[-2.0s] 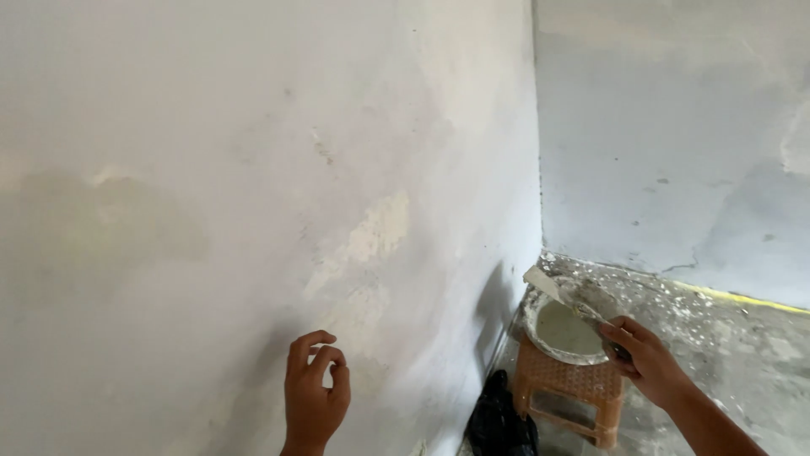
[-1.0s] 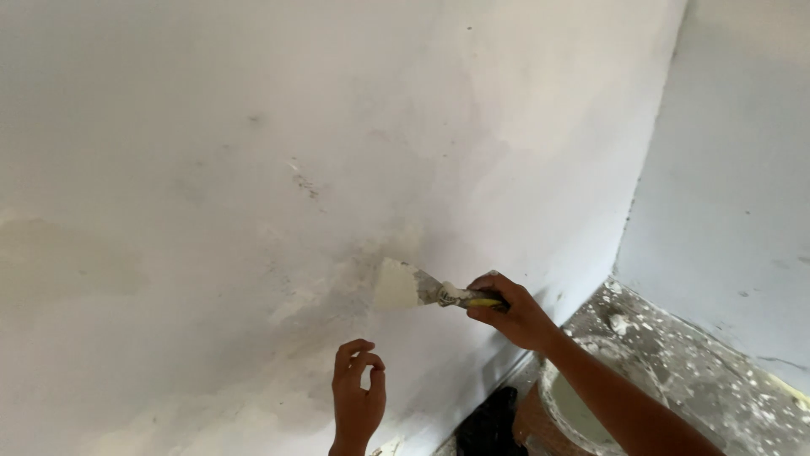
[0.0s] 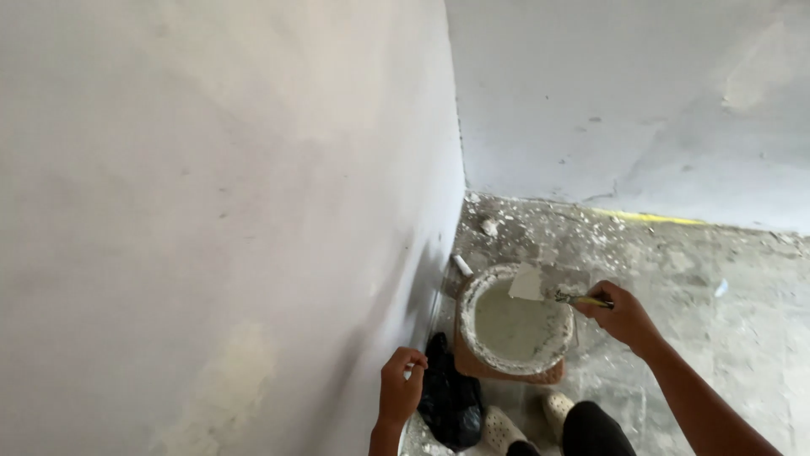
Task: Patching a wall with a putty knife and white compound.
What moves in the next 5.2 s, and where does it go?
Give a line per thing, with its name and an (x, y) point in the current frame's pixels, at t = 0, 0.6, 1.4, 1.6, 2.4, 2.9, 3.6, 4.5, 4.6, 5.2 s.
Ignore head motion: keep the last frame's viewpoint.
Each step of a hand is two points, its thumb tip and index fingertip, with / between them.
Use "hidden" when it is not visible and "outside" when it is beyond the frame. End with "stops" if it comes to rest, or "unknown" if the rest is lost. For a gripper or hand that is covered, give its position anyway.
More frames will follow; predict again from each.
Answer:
putty knife: (558, 295) (548, 292) (527, 295) (514, 315) (518, 300) (524, 284) (514, 294) (521, 293) (521, 293) (521, 303)
bucket of white compound: (515, 319) (523, 307) (523, 301) (522, 303) (525, 298) (524, 295) stops
left hand: (421, 365)/(423, 363) (491, 325)/(491, 328) (478, 325)/(476, 318) (476, 325)/(474, 317) (481, 325)/(474, 312) stops
right hand: (576, 304)/(583, 304) (549, 300)/(551, 287) (528, 302)/(531, 292) (513, 320)/(515, 310) (515, 306)/(520, 299) (523, 290)/(527, 283) (512, 301)/(516, 293) (516, 297)/(524, 290) (515, 296)/(522, 289) (521, 308)/(522, 298)

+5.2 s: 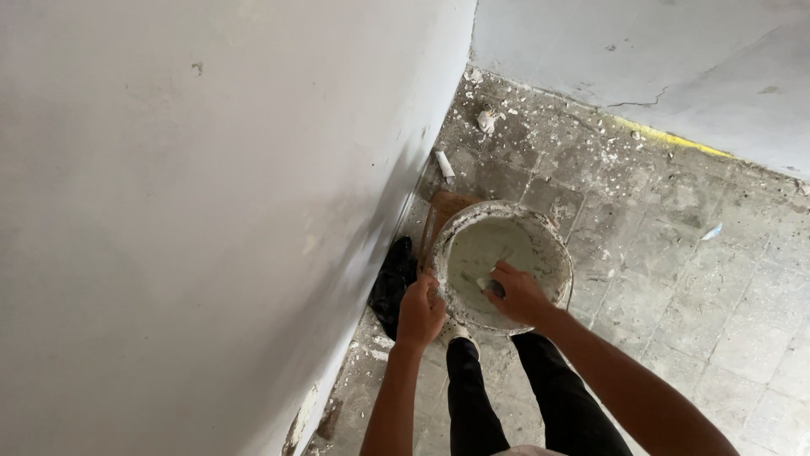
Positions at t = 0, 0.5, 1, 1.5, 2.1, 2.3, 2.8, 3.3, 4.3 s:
putty knife: (489, 285) (482, 286) (485, 279) (509, 266) (508, 283) (499, 282) (497, 291) (504, 297) (495, 298)
right hand: (486, 291)/(491, 279) (482, 294)/(482, 281) (486, 291)/(487, 281) (519, 269)/(528, 262) (519, 293)/(518, 292) (511, 305)/(513, 299) (508, 312)/(509, 298) (512, 310)/(510, 296) (502, 318)/(501, 311)

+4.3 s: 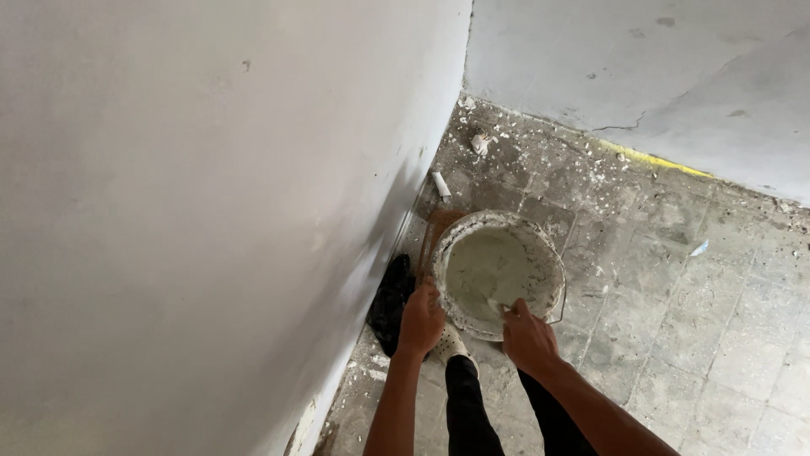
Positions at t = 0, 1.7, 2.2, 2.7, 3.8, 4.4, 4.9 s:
putty knife: (496, 307) hidden hidden (588, 234) hidden hidden hidden
bucket of white compound: (496, 275) (532, 296) (535, 259) (535, 259) hidden hidden hidden
left hand: (437, 305)/(434, 286) (461, 330)/(448, 308) (421, 420)/(396, 395) outside unknown

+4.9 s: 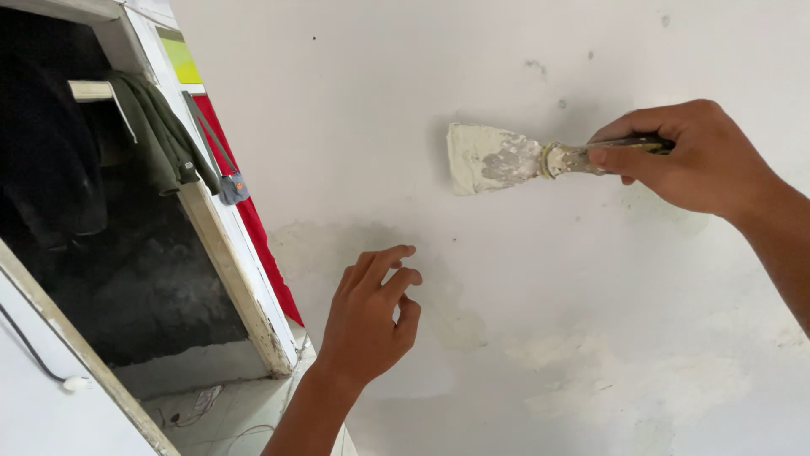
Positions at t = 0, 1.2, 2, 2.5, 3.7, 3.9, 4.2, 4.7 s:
putty knife: (547, 160) (527, 176) (528, 187) (488, 235) (512, 215) (524, 208) (529, 206) (508, 204)
left hand: (402, 299)/(413, 288) (388, 291)/(396, 289) (373, 300)/(380, 298) (374, 300)/(381, 297) (361, 291)/(370, 284) (346, 282)/(354, 274) (360, 283)/(370, 274) (368, 291)/(378, 281)
right hand: (593, 157)/(601, 154) (565, 177)/(574, 169) (560, 194)/(572, 187) (518, 245)/(522, 236) (544, 227)/(550, 216) (556, 218)/(560, 208) (559, 215)/(563, 204) (540, 215)/(544, 203)

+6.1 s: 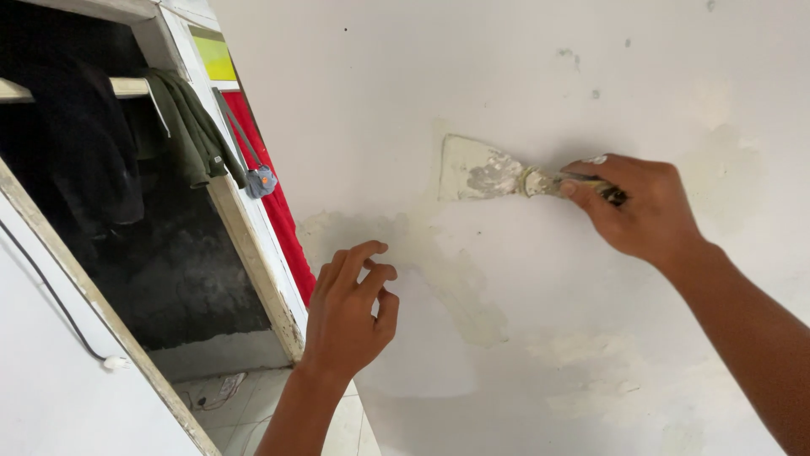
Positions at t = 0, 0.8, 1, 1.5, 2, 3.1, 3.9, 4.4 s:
putty knife: (530, 181) (534, 131) (525, 138) (506, 149) (491, 199) (502, 179) (522, 162) (556, 117)
left hand: (378, 290)/(389, 282) (374, 277)/(383, 270) (378, 270)/(386, 262) (357, 255)/(365, 247) (359, 257)/(366, 251) (365, 278)/(370, 274) (371, 283)/(377, 278) (370, 286)/(376, 280)
right hand: (567, 187)/(571, 173) (580, 126)/(582, 117) (567, 129)/(571, 117) (545, 138)/(547, 131) (527, 199)/(528, 192) (539, 176)/(538, 166) (559, 160)/(559, 150) (606, 117)/(604, 113)

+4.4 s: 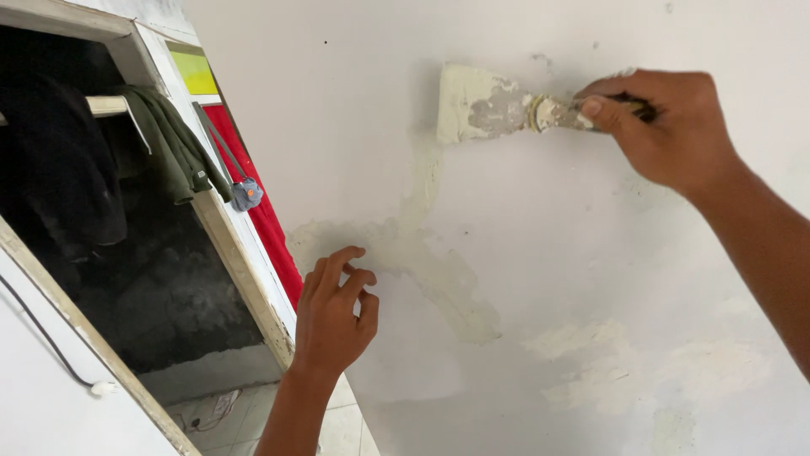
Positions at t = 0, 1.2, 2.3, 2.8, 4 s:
putty knife: (537, 113) (510, 93) (461, 139) (452, 15) (512, 222)
right hand: (586, 110)/(584, 106) (555, 67)/(555, 59) (472, 122)/(482, 103) (499, 28)/(506, 18) (550, 232)/(548, 227)

